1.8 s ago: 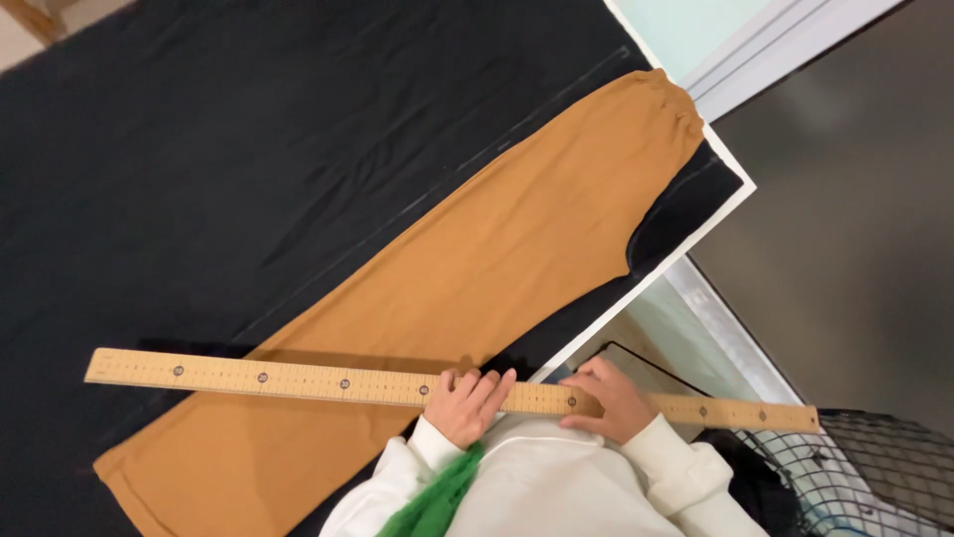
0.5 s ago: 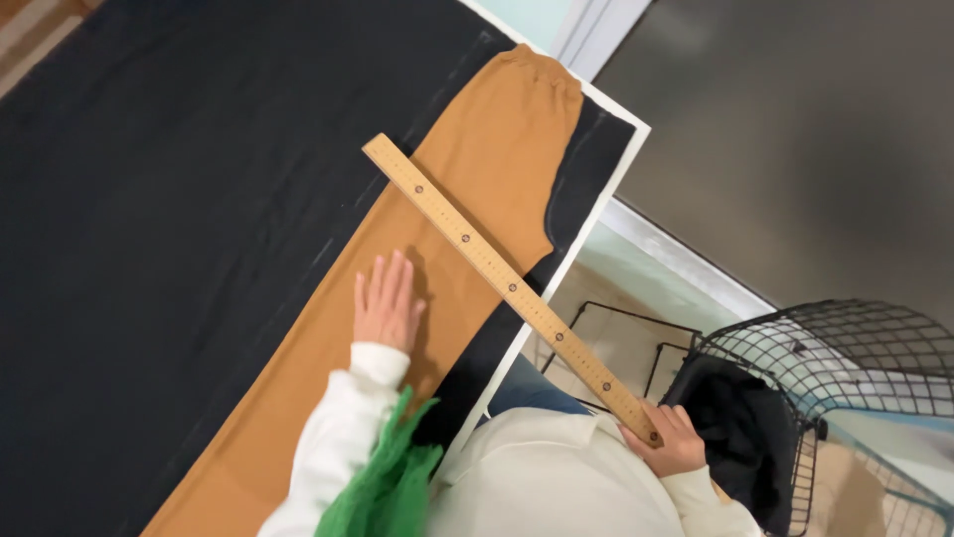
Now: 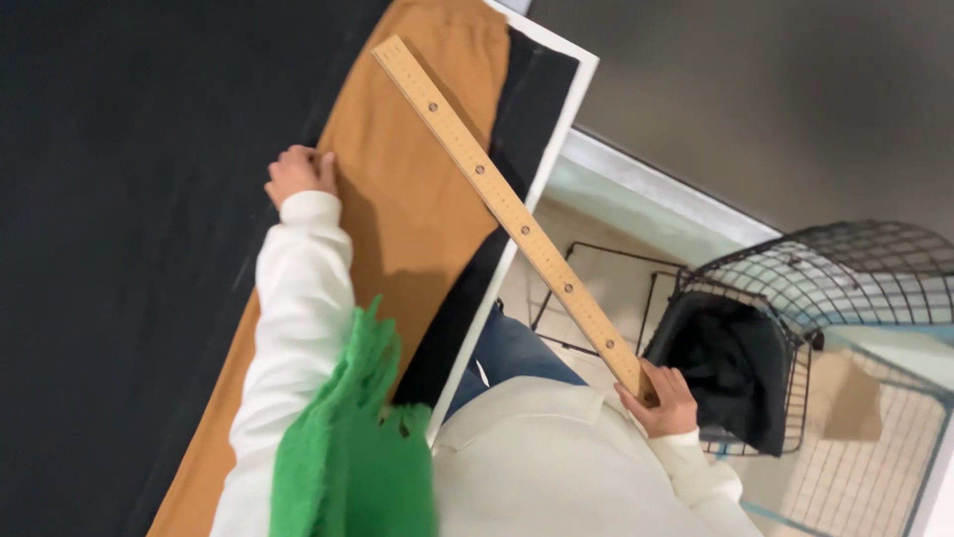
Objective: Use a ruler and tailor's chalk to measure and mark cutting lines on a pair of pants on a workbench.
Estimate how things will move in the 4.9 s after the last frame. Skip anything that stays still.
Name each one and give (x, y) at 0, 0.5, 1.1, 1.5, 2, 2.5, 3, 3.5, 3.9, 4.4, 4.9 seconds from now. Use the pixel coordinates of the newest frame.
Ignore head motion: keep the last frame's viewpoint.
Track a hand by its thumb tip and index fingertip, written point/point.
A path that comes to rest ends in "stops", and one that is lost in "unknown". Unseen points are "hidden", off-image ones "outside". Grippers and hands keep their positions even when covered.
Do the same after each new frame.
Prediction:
long wooden ruler: (611, 343) (637, 319) (645, 291) (474, 264) (428, 320) (443, 354) (365, 437) (232, 402) (176, 442) (166, 444) (166, 444)
left hand: (332, 160)/(316, 157) (329, 155)/(326, 128) (449, 279)/(431, 239) (340, 438)/(297, 417) outside outside outside outside outside outside outside
right hand: (617, 388)/(640, 360) (648, 353)/(667, 318) (613, 288)/(633, 249) (432, 286)/(415, 246) (459, 369)/(442, 342) (482, 389)/(463, 359) (405, 474)/(373, 446) (254, 424)/(218, 400) (108, 492)/(126, 479) outside outside

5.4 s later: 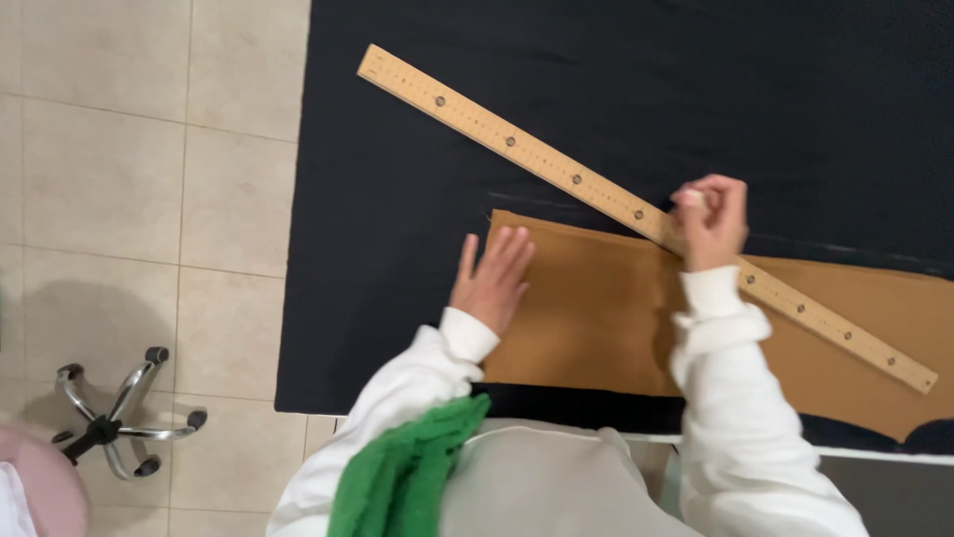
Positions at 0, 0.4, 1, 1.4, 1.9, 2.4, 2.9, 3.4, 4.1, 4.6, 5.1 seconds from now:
long wooden ruler: (695, 248) (704, 253) (710, 278) (648, 379) outside outside outside outside outside outside outside
left hand: (525, 287)/(531, 245) (453, 302)/(443, 260) (426, 306)/(418, 265) (421, 303)/(403, 260) (383, 290)/(353, 229) (444, 334)/(453, 289) (462, 287)/(482, 244) (456, 284)/(479, 238) (458, 280)/(480, 239) (467, 264)/(487, 223) (465, 268)/(481, 227)
right hand: (685, 192)/(693, 191) (710, 282)/(734, 249) (715, 308)/(746, 280) (648, 412)/(677, 391) outside/(493, 536) outside outside outside outside outside outside

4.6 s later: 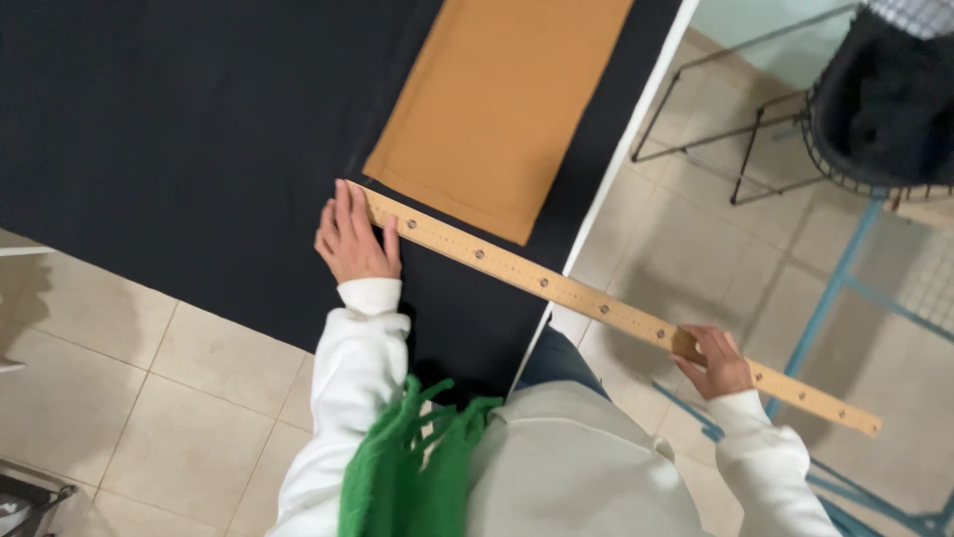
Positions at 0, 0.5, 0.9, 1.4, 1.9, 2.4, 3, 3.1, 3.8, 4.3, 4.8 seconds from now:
white tailor's chalk: hidden hidden hidden hidden hidden (664, 300) (575, 265) (575, 264) (572, 260) stops
right hand: (672, 358)/(682, 328) (661, 353)/(669, 319) (663, 354)/(672, 319) (659, 354)/(666, 319) (657, 348)/(673, 315) (663, 304)/(666, 286) (564, 264)/(576, 261) (565, 262)/(577, 263) (572, 258)/(572, 256) (568, 254)/(569, 257) (563, 252)/(567, 251)

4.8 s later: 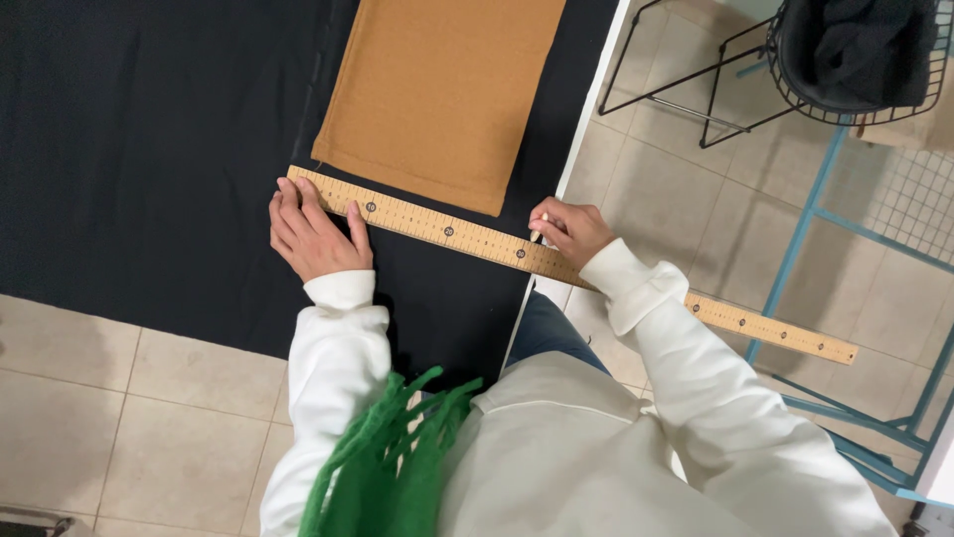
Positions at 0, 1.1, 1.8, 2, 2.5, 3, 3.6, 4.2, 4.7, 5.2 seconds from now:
long wooden ruler: (642, 292) (642, 293) (640, 293) (640, 293) (642, 293) (646, 295) (649, 292) (552, 275) (619, 299) (627, 301)
white tailor's chalk: (538, 227) (553, 212) (536, 230) (536, 236) (534, 236) (636, 226) (448, 201) (287, 164) (440, 212) (439, 212)
right hand: (532, 223)/(537, 221) (552, 201)/(561, 210) (541, 230)/(549, 231) (537, 237)/(548, 235) (535, 241)/(540, 233) (637, 232)/(645, 227) (454, 212)/(447, 192) (298, 167)/(301, 159) (452, 220)/(450, 213) (456, 226)/(443, 212)

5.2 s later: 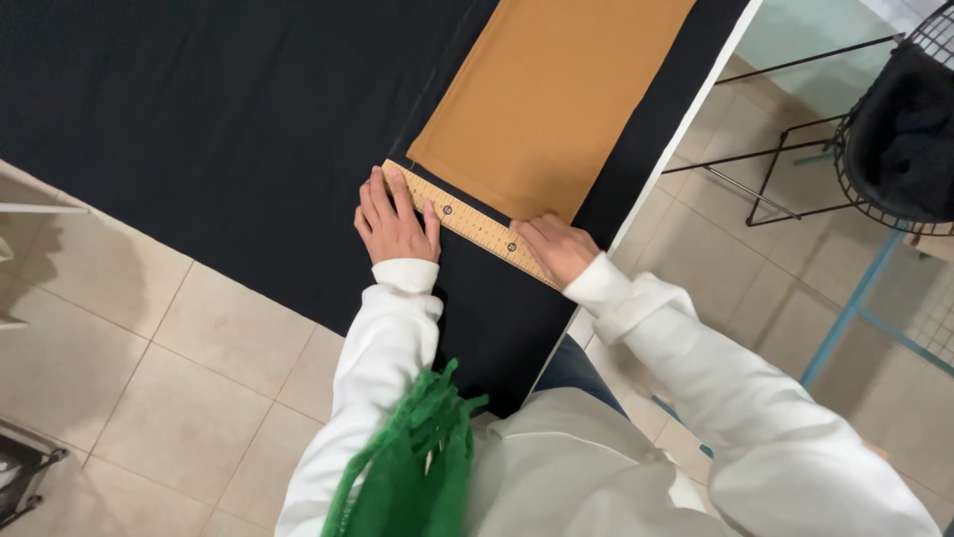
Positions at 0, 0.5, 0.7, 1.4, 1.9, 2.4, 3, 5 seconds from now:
long wooden ruler: (678, 346) (670, 337) (650, 346) (619, 331) (681, 357) (677, 354) (702, 351) (796, 336)
left hand: (427, 204)/(392, 171) (429, 202)/(390, 169) (431, 200)/(391, 167) (527, 170)/(502, 129) (638, 188)/(625, 136) (472, 202)/(416, 164) (437, 205)/(396, 175) unknown
right hand: (527, 243)/(518, 227) (478, 210)/(472, 196) (475, 204)/(473, 194) (502, 143)/(501, 132) (663, 245)/(665, 235) (620, 279)/(613, 268) (685, 269)/(681, 257) (805, 357)/(800, 321)

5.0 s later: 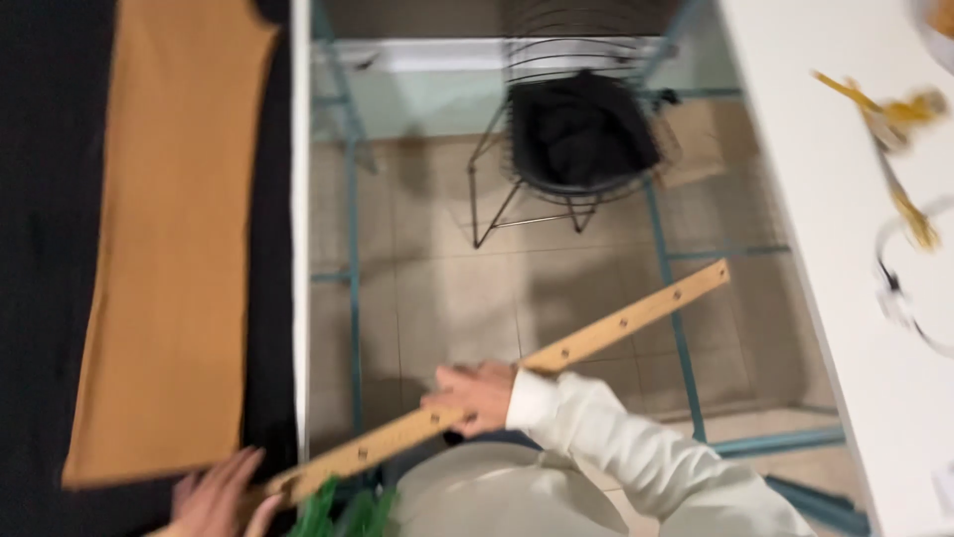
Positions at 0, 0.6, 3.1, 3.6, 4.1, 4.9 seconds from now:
long wooden ruler: (435, 419) (225, 319) (272, 340) (298, 370) (253, 365) (264, 360)
right hand: (457, 429)/(428, 406) (251, 282)/(210, 257) (273, 58)/(271, 65) (239, 76)/(243, 70) (249, 83)/(249, 79) (260, 75)/(256, 70)

